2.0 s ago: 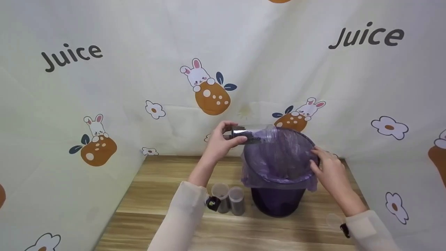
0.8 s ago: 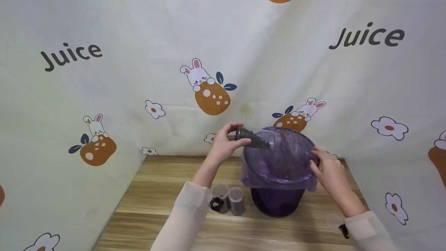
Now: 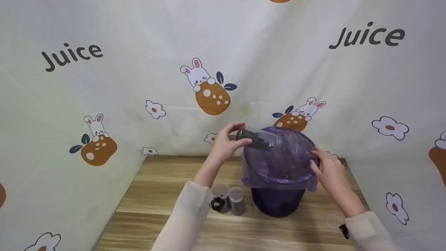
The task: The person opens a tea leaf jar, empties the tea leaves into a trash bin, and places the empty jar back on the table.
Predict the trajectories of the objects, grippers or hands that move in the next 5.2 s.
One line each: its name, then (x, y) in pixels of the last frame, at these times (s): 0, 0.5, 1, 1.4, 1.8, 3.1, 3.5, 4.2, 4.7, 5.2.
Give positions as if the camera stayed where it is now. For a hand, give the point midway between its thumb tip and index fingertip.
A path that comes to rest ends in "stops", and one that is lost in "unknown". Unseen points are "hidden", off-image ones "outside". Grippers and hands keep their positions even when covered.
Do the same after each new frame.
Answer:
left hand: (245, 134) (245, 134) (246, 132) (247, 129) (247, 129) (249, 130) (250, 129) (252, 129) stops

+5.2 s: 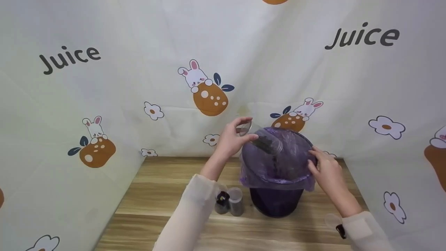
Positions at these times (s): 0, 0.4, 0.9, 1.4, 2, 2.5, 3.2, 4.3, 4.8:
clear plastic tea jar: (262, 137) (262, 137) (262, 137) (263, 139) (263, 143) (264, 145) (264, 143) (257, 143) (257, 145)
left hand: (252, 129) (253, 129) (253, 129) (256, 130) (259, 133) (261, 136) (261, 136) (247, 140) (247, 142)
right hand: (307, 158) (307, 158) (307, 158) (307, 158) (307, 157) (307, 157) (306, 157) (328, 172) (328, 201)

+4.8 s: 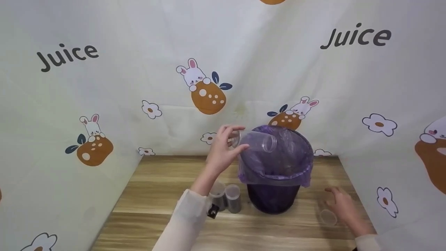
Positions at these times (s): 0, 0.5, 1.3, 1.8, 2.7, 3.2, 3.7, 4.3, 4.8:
clear plastic tea jar: (254, 142) (255, 143) (251, 143) (250, 145) (257, 155) (260, 163) (258, 170) (256, 173) (255, 173)
round translucent jar lid: (328, 218) (327, 215) (327, 202) (327, 167) (291, 161) (285, 165) (282, 170) stops
left hand: (245, 139) (244, 141) (241, 142) (239, 143) (241, 153) (243, 161) (242, 166) (241, 172) (237, 173)
right hand: (323, 197) (321, 211) (324, 200) (324, 167) (288, 163) (280, 168) (278, 173) stops

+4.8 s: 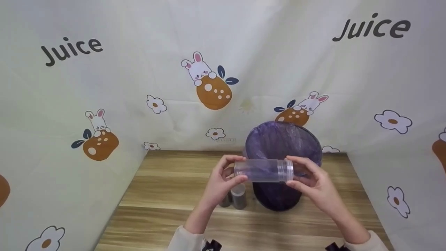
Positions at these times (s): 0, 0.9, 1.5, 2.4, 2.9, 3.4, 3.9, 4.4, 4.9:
clear plastic tea jar: (261, 170) (261, 174) (259, 178) (258, 180) (257, 181) (257, 182) (255, 184) (257, 186) (250, 179)
round translucent jar lid: (289, 171) (285, 175) (284, 179) (282, 180) (282, 181) (282, 182) (278, 182) (275, 182) (263, 171)
left hand: (243, 170) (245, 174) (244, 177) (242, 180) (241, 181) (242, 185) (244, 187) (248, 190) (242, 185)
right hand: (285, 173) (280, 176) (281, 179) (278, 182) (277, 183) (278, 182) (276, 182) (272, 183) (277, 179)

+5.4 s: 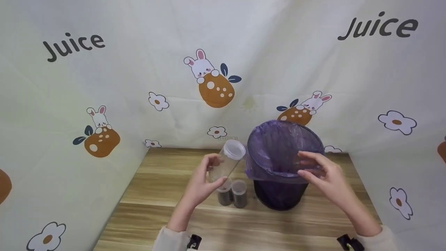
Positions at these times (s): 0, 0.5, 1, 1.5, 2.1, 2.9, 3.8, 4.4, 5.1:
clear plastic tea jar: (226, 162) (203, 160) (188, 171) (187, 181) (191, 191) (192, 196) stops
round translucent jar lid: (234, 149) (203, 150) (185, 163) (185, 174) (188, 185) (190, 191) stops
left hand: (221, 170) (201, 168) (187, 174) (186, 183) (189, 194) (189, 200) (188, 200) (186, 195) (191, 187)
right hand: (296, 166) (307, 158) (311, 159) stops

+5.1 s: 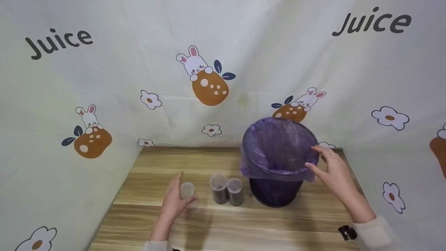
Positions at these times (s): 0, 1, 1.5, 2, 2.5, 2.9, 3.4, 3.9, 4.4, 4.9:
wide lidded jar of tea leaves: (220, 189) (220, 189) (220, 189) (220, 189) (219, 191) (215, 192) (212, 186) (211, 179) (212, 168) (220, 157)
left hand: (186, 187) (210, 184) (212, 188) (213, 191) (213, 194) (212, 195) (209, 189) (207, 181) (208, 169) (217, 159)

